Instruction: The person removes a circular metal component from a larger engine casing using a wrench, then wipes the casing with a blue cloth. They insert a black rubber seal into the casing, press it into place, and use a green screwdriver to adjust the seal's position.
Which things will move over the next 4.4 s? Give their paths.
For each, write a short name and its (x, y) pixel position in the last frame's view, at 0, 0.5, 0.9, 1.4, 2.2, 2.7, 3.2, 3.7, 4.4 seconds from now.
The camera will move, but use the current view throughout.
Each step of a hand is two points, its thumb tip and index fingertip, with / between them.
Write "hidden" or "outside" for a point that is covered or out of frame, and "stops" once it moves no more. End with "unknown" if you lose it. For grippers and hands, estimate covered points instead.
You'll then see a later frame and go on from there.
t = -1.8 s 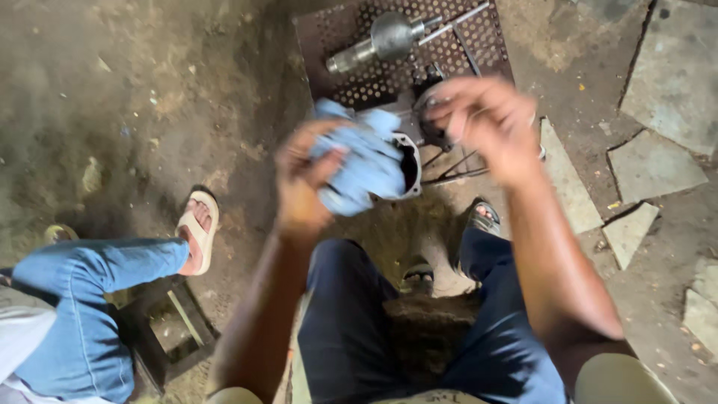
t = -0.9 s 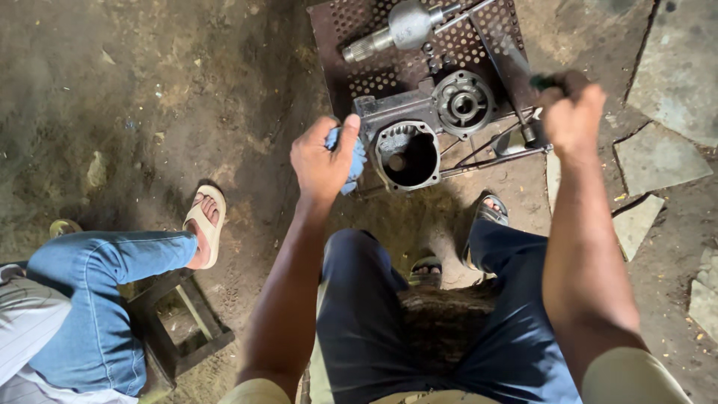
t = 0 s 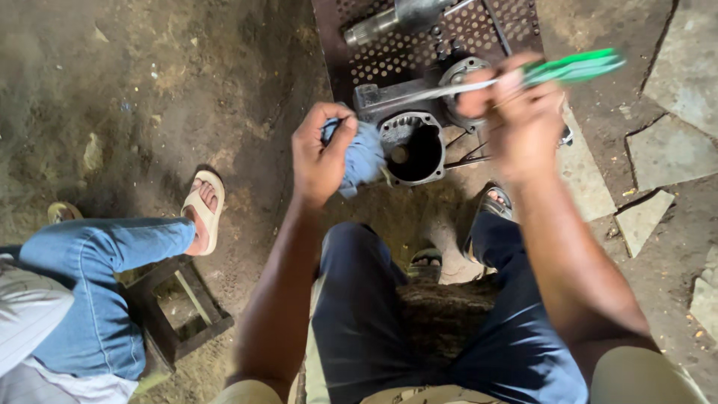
green-handled screwdriver: (507, 80) (495, 87) (494, 97) (481, 101) (481, 99) (478, 101) (458, 101) (497, 85) (475, 92)
left hand: (352, 126)/(353, 124) (387, 149)/(384, 122) (387, 148)/(383, 122) (387, 148)/(384, 122) (388, 149)/(383, 125) (387, 150)/(383, 125) (383, 151)/(388, 118) stops
right hand: (498, 81)/(496, 80) (475, 88)/(484, 85) (470, 96)/(482, 89) (457, 100)/(468, 95) (456, 98)/(468, 96) (452, 99)/(462, 99) (419, 114)/(424, 108) (432, 107)/(439, 101) (421, 114)/(430, 107)

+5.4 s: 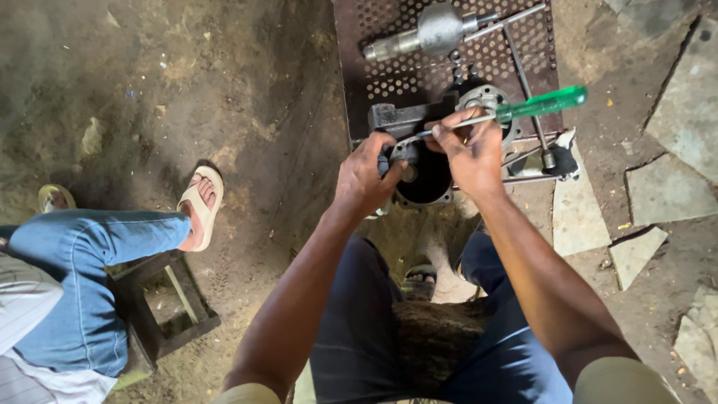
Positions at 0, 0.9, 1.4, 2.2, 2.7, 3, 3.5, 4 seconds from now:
green-handled screwdriver: (494, 117) (477, 113) (487, 113) (490, 106) (487, 115) (490, 113) stops

